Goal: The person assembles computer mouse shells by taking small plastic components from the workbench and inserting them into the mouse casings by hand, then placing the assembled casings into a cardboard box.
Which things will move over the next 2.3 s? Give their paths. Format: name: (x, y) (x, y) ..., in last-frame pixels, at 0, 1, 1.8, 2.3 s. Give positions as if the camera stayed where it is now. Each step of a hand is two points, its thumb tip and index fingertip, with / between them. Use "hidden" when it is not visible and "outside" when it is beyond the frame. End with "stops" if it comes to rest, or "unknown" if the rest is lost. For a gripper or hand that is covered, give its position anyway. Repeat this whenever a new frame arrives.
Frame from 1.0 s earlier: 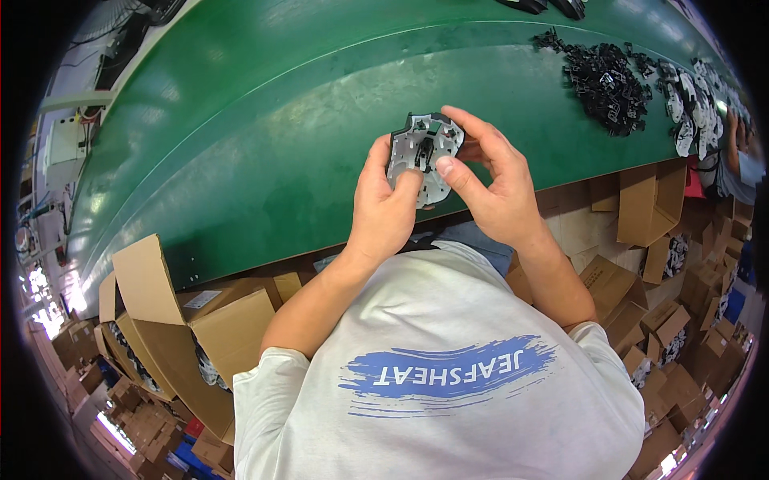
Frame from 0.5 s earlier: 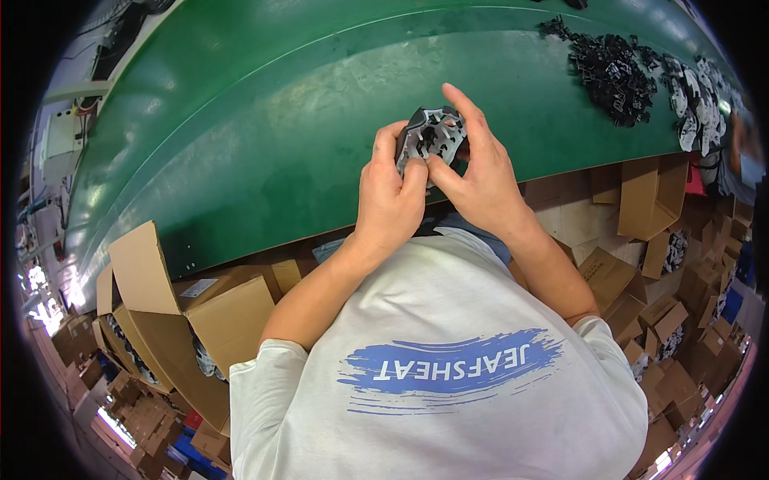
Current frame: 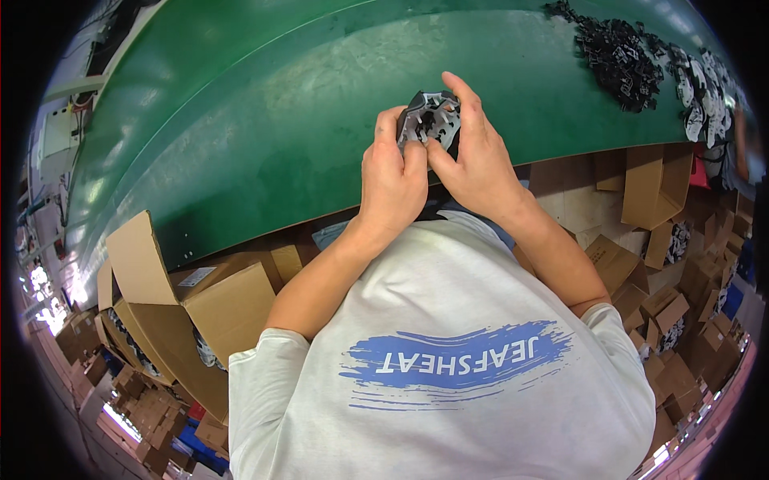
grey and black mouse casing: (429, 122) (182, 355) (242, 380) hidden
left hand: (411, 138)/(409, 115) (184, 359)/(184, 354) (242, 391)/(233, 394) (141, 323)/(114, 326)
right hand: (431, 140)/(451, 77) (558, 6)/outside (540, 18)/(544, 9) (532, 52)/(543, 47)

